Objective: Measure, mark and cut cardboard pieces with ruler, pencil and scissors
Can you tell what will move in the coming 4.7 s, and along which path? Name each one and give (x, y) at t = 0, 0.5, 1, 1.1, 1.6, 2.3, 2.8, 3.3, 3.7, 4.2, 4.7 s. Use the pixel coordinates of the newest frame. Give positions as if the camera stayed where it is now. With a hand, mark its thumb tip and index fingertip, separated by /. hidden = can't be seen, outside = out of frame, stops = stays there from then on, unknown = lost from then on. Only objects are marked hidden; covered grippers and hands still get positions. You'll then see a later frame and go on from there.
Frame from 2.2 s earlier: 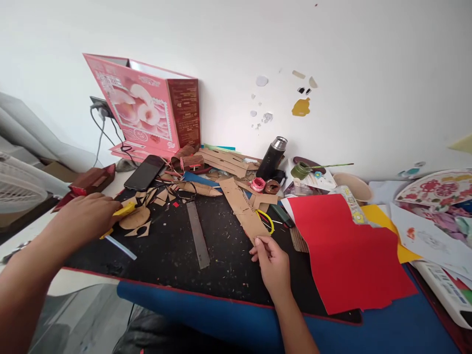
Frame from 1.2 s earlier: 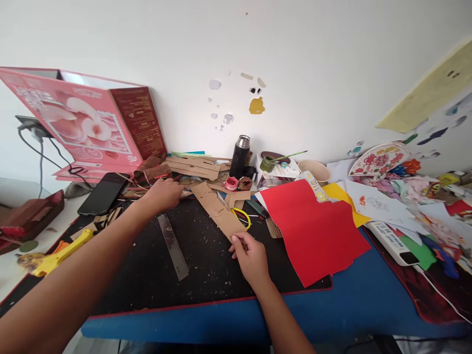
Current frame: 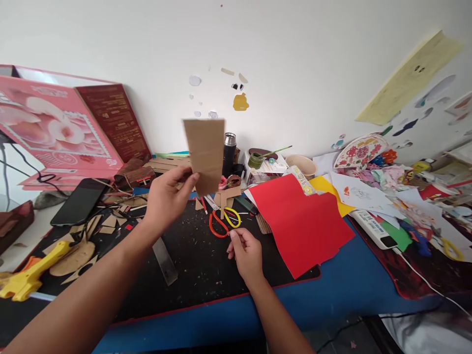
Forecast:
creased rectangular cardboard strip: (205, 155) (198, 214) (198, 218) (197, 219) (195, 221) (186, 218) (186, 220) (186, 219) (183, 218) (183, 218) (187, 221)
left hand: (198, 176)/(202, 173) (188, 212)/(184, 215) (186, 217)/(184, 218) (178, 214)/(176, 217) (182, 224)/(180, 226) (182, 222)/(175, 225) (182, 222)/(176, 220) (186, 226)/(179, 221) (184, 224)/(178, 222) (192, 228)/(189, 229) (212, 233)/(208, 239)
right hand: (231, 230)/(227, 237) (234, 231)/(226, 246) (231, 231)/(231, 245) (232, 231)/(232, 245) (231, 232)/(233, 246) (229, 233)/(235, 253) (230, 232)/(231, 249) (228, 233)/(233, 253) (227, 235)/(227, 248) (222, 238)/(226, 252) (223, 239)/(222, 247)

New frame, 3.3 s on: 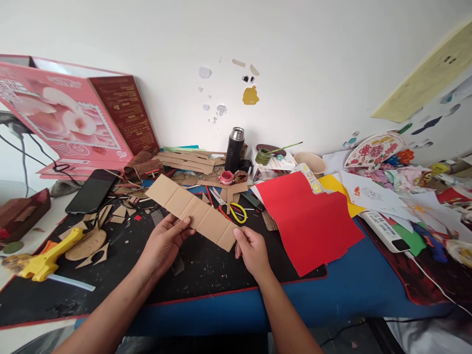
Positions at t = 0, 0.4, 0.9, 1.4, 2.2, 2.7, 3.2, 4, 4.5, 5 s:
creased rectangular cardboard strip: (192, 211) (190, 211) (190, 211) (194, 214) (194, 215) (196, 217) (197, 214) (188, 242) (185, 246) (185, 246)
stack of long cardboard scraps: (187, 160) (187, 160) (187, 160) (187, 160) (187, 160) (187, 160) (187, 160) (187, 160) (201, 162) hidden
left hand: (193, 218)/(187, 214) (192, 217)/(185, 214) (199, 221)/(195, 221) (219, 227)/(215, 232) (226, 234)/(219, 248) (207, 221)/(206, 222) (210, 221)/(208, 226) (198, 186)/(200, 182) (196, 170)/(203, 157) unknown
right hand: (235, 227)/(239, 248) (233, 229)/(233, 243) (229, 233)/(232, 246) (229, 233)/(228, 241) (228, 237)/(232, 256) (225, 239)/(230, 256) (227, 236)/(230, 253) (235, 231)/(233, 245) (240, 225)/(231, 239) (236, 224)/(230, 241)

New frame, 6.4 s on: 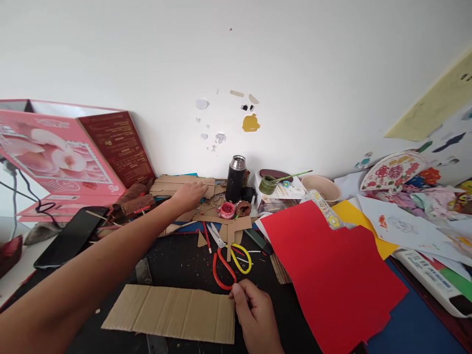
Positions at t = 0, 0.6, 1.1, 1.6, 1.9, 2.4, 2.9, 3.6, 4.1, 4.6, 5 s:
cardboard panel with a round hole: hidden hidden (194, 193) (190, 173) (188, 183) (191, 183) (189, 170) (196, 181) (213, 233) (225, 270) (222, 275)
stack of long cardboard scraps: (177, 186) (195, 183) (199, 183) (181, 192) stops
left hand: (198, 197)/(205, 194) (194, 179)/(192, 180) (186, 181)/(184, 182) (176, 167)/(175, 168) (177, 193)/(180, 183) (180, 189)/(184, 184) (180, 163)/(179, 165) (187, 169)/(187, 173) (212, 218)/(208, 219) (220, 256)/(215, 257) (216, 263)/(211, 264)
right hand: (235, 283)/(231, 305) (235, 282)/(231, 304) (233, 283)/(230, 305) (233, 283)/(231, 306) (233, 284)/(231, 306) (233, 283)/(230, 305) (233, 284)/(229, 306) (233, 283)/(230, 306) (236, 284)/(230, 300) (250, 284)/(242, 297) (243, 283)/(243, 302)

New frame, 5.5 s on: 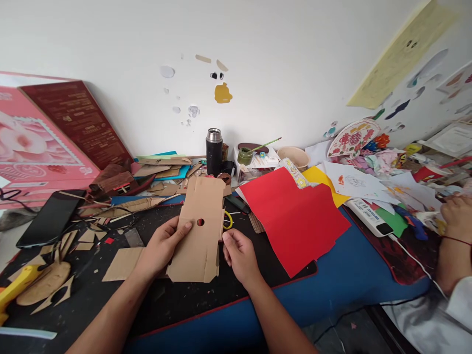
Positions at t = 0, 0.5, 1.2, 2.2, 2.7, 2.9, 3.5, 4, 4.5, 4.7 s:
creased rectangular cardboard strip: (129, 264) (129, 264) (159, 258) (184, 244) stops
cardboard panel with a round hole: (199, 229) (181, 213) (106, 215) (117, 220) (120, 224) (121, 223) (107, 226) (135, 224) (164, 228) (174, 217)
metal ruler: (136, 240) (136, 240) (136, 240) hidden hidden hidden (146, 288) (185, 225) (177, 225) (183, 217)
left hand: (196, 221)/(198, 223) (173, 213)/(176, 215) (94, 214)/(97, 212) (91, 219)/(112, 217) (91, 222)/(117, 219) (92, 223)/(120, 219) (79, 225)/(103, 220) (119, 220)/(134, 218) (161, 216)/(170, 217) (169, 204)/(174, 207)
right hand: (223, 231)/(222, 245) (224, 231)/(222, 246) (183, 277)/(191, 264) (152, 281)/(162, 269) (155, 274)/(156, 259) (155, 274)/(154, 258) (160, 268)/(168, 272) (200, 225)/(208, 236) (201, 228)/(208, 238) (210, 215)/(214, 226)

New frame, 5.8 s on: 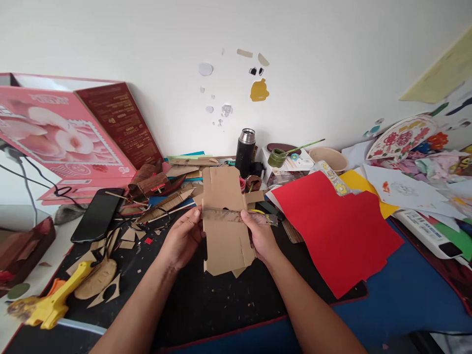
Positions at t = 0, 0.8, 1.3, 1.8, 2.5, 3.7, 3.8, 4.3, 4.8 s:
cardboard panel with a round hole: (225, 218) (223, 223) (224, 222) (223, 222) (224, 223) (223, 223) (223, 222) (223, 223) (217, 228)
metal ruler: (240, 216) (239, 219) (240, 220) (239, 220) (239, 220) (239, 221) (239, 220) (239, 221) (234, 226)
left hand: (203, 211)/(208, 209) (219, 222)/(220, 215) (221, 223)/(220, 216) (222, 223)/(219, 217) (222, 223)/(220, 215) (222, 223)/(220, 215) (223, 223)/(220, 216) (223, 222)/(220, 215) (201, 207)/(205, 208)
right hand: (242, 210)/(234, 218) (240, 213)/(243, 227) (240, 214)/(242, 228) (239, 213)/(240, 230) (239, 213)/(239, 229) (240, 212)/(242, 231) (239, 212)/(241, 231) (239, 212)/(242, 231) (232, 219)/(237, 237)

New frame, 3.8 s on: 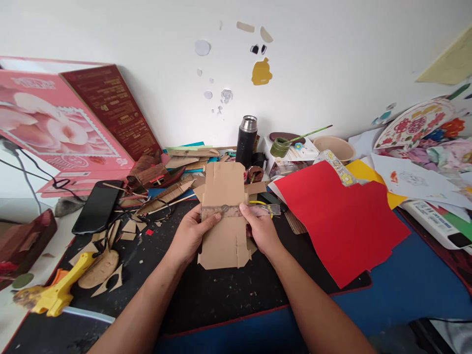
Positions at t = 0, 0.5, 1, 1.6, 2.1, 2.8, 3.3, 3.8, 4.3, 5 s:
cardboard panel with a round hole: (224, 213) (224, 214) (218, 219) (213, 225) (211, 225) (211, 224) (222, 220) (201, 186) (206, 189) (194, 186)
metal ruler: (240, 211) (240, 212) (235, 217) (228, 225) (227, 226) (226, 225) (238, 214) (245, 208) (242, 208) (220, 207)
left hand: (224, 214)/(221, 207) (224, 213)/(221, 206) (201, 198)/(206, 200) (193, 196)/(199, 197) (190, 194)/(199, 201) (191, 194)/(197, 200) (207, 203)/(210, 204) (190, 195)/(185, 196) (221, 209)/(216, 206) (204, 201)/(201, 202)
right hand: (241, 203)/(243, 222) (241, 203)/(244, 222) (233, 210)/(239, 228) (226, 218)/(234, 234) (226, 219)/(235, 237) (226, 219)/(236, 237) (237, 207)/(237, 224) (246, 199)/(246, 215) stops

